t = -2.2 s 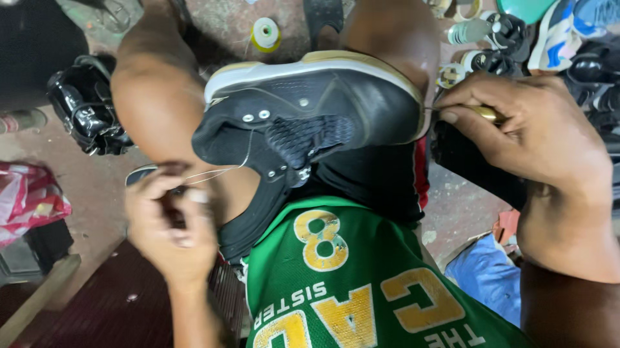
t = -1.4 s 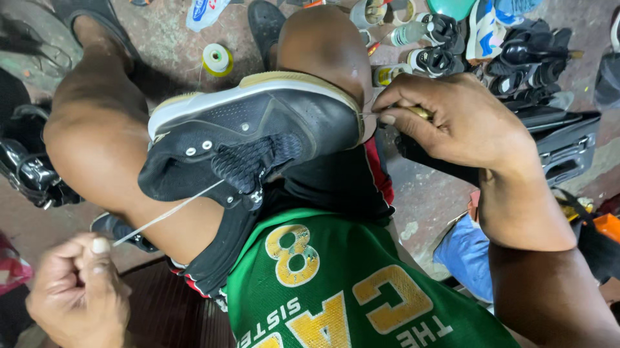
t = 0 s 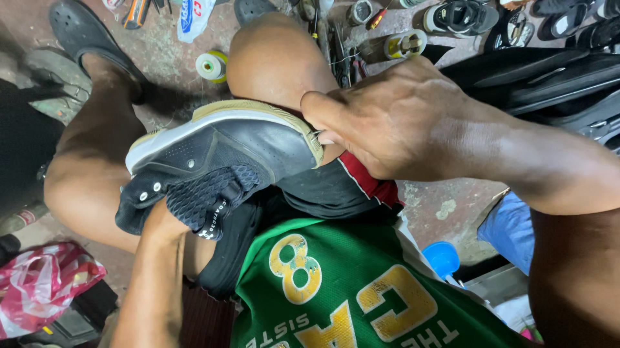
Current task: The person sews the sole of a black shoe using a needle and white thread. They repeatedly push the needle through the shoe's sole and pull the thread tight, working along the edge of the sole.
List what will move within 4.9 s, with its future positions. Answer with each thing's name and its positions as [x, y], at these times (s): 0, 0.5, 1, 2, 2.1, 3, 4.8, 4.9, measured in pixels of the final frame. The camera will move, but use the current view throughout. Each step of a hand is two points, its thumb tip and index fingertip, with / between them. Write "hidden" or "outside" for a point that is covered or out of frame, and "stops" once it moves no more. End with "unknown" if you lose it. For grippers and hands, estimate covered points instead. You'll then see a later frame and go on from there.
black sneaker with white and tan sole: [218, 159] [217, 159] [217, 158] [218, 159] [218, 161] [218, 165] [200, 169] [201, 169]
stitching needle with wooden handle: [319, 132] hidden hidden hidden hidden [368, 130] hidden hidden
white thread: hidden hidden hidden hidden hidden [339, 125] [405, 132] [418, 98]
left hand: [204, 173]/[209, 162] [208, 166]/[215, 154] [224, 152]/[229, 139] [223, 193]/[228, 177] [222, 194]/[227, 178] [209, 220]/[189, 209] [341, 169]/[296, 77] [342, 170]/[295, 73]
right hand: [328, 138]/[329, 115] [320, 135]/[316, 130] [331, 139]/[324, 136] [322, 144]/[329, 126] [330, 141]/[335, 130] [368, 137]/[431, 115] unknown

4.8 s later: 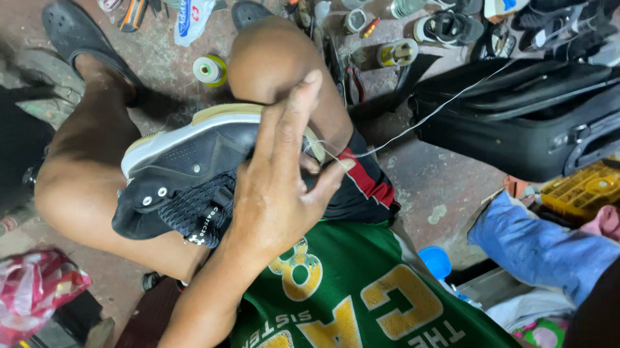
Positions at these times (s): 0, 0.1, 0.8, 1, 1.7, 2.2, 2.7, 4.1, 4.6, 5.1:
black sneaker with white and tan sole: [208, 166] [208, 166] [218, 165] [220, 167] [229, 157] [220, 158] [221, 167] [225, 173] [205, 165] [225, 168]
stitching needle with wooden handle: hidden hidden [391, 119] [351, 140] [346, 122] [336, 123] [339, 137] hidden hidden [317, 76]
white thread: [412, 128] [418, 99] [356, 125] [339, 134] [135, 254] [149, 249] [144, 255] [149, 252] [143, 256] [153, 251]
left hand: [348, 166]/[310, 74] [349, 166]/[310, 70] [150, 236]/[152, 227] [202, 223]/[202, 212] [47, 298]/[74, 310] [196, 221]/[196, 203] [217, 195]/[201, 184] [218, 203]/[201, 182] [217, 209]/[204, 196] [208, 210]/[193, 176]

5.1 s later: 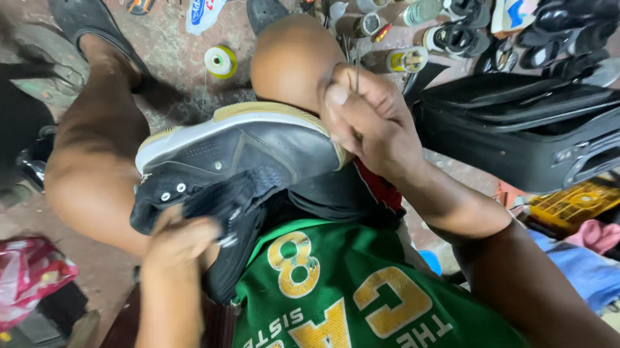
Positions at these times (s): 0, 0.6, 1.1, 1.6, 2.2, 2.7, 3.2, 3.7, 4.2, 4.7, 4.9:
black sneaker with white and tan sole: [237, 162] [253, 157] [250, 160] [243, 164] [243, 163] [241, 163] [244, 161] [244, 161] [237, 160] [253, 145] [251, 150]
stitching needle with wooden handle: [356, 77] [374, 144] [363, 149] [358, 141] hidden hidden [359, 138] [330, 142] [330, 142] [342, 138] [362, 131]
white thread: [160, 243] [170, 237] [170, 237] [170, 237] [170, 237] [170, 237] [207, 229] [207, 220] [216, 227] [162, 245] [158, 248]
left hand: [220, 204]/[204, 169] [296, 188]/[274, 154] [295, 189]/[272, 161] [261, 220]/[247, 156] [275, 206]/[264, 147] [286, 199]/[276, 147] [172, 242]/[184, 237] [187, 266]/[167, 263] [167, 276]/[177, 273] [249, 185]/[240, 160] [251, 182]/[243, 151]
right hand: [343, 88]/[347, 121] [401, 149]/[385, 139] [385, 158]/[366, 144] [396, 169]/[370, 137] [373, 142]/[352, 137] [362, 140]/[348, 134] [367, 133]/[371, 135] [321, 197]/[297, 135] [255, 222]/[231, 203] [360, 139]/[355, 103] [379, 132]/[378, 107]

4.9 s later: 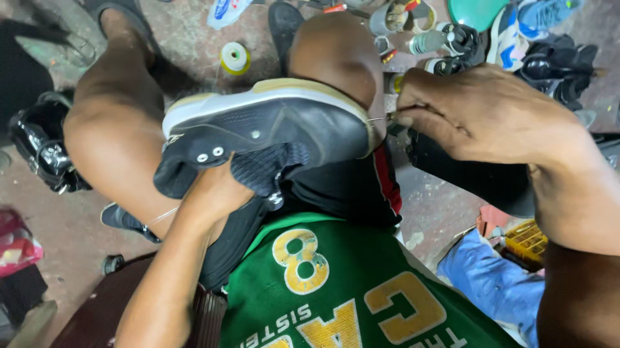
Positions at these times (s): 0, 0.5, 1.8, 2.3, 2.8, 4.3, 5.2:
black sneaker with white and tan sole: [266, 135] [256, 141] [249, 154] [249, 152] [246, 156] [266, 143] [277, 144]
stitching needle with wooden handle: [390, 118] [371, 121] hidden hidden [396, 127] [468, 137] [412, 153]
white thread: [163, 217] [151, 224] [148, 225] [157, 218] [377, 132] [401, 154] [381, 155]
left hand: [267, 162]/[263, 133] [263, 166]/[268, 150] [244, 162]/[248, 147] [247, 168]/[250, 151] [244, 176]/[246, 160] [389, 172]/[416, 100] [397, 172]/[395, 75]
right hand: [405, 122]/[405, 100] [393, 122]/[386, 115] [386, 142]/[378, 129] [381, 145]/[383, 141] [376, 150]/[420, 126] [416, 154]/[421, 148] unknown

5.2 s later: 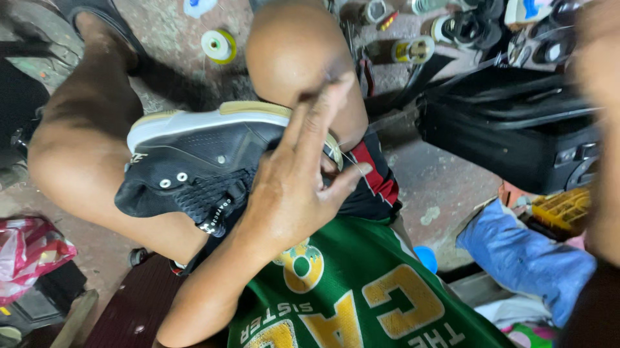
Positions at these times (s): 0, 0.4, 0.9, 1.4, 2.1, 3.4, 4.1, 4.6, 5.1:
black sneaker with white and tan sole: [225, 162] [235, 160] [234, 160] [235, 158] [237, 153] [231, 164] [226, 160] [238, 159] [240, 162]
stitching needle with wooden handle: [381, 151] [359, 158] [359, 149] [358, 143] [355, 141] [419, 103] hidden hidden [350, 158]
white thread: [343, 159] [353, 162] [346, 148] [134, 220] [129, 231] [146, 222] [122, 231] [163, 217] [163, 217]
left hand: [364, 174]/[341, 73] [365, 172]/[351, 81] [209, 209]/[204, 195] [107, 241]/[114, 263] [215, 199]/[214, 189] [238, 194]/[226, 167] [209, 194]/[205, 169] [254, 209]/[240, 161] [263, 212]/[247, 162]

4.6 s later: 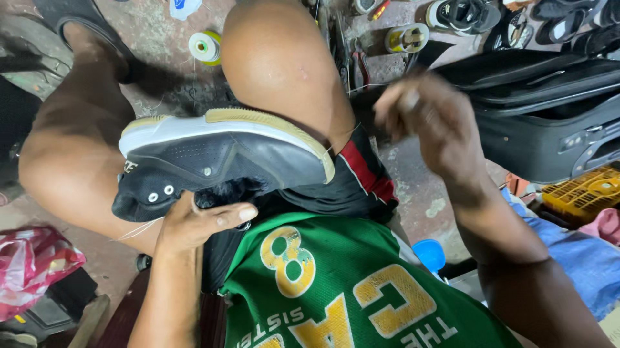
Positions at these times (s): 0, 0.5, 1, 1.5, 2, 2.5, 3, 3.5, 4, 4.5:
stitching needle with wooden handle: hidden [331, 156] [329, 159] hidden hidden hidden hidden [369, 167] [367, 149] [380, 148]
white thread: [138, 230] [138, 230] [138, 230] [138, 230] [138, 230] [138, 230] [138, 230] [174, 224] [157, 230] [119, 235]
left hand: [242, 212]/[226, 164] [252, 215]/[234, 165] [252, 215]/[233, 163] [271, 199]/[260, 155] [277, 197]/[265, 156] [258, 199]/[253, 155] [244, 200]/[242, 158] [162, 245]/[171, 242] [192, 244]/[159, 232] [119, 259]/[125, 260]
right hand: [408, 98]/[383, 105] [362, 166]/[339, 149] [365, 167]/[331, 149] [366, 175]/[333, 153] [363, 171]/[344, 159] [346, 170]/[338, 158] [338, 166]/[335, 160] [339, 162]/[343, 159] [350, 161]/[339, 141] [364, 157]/[364, 137]

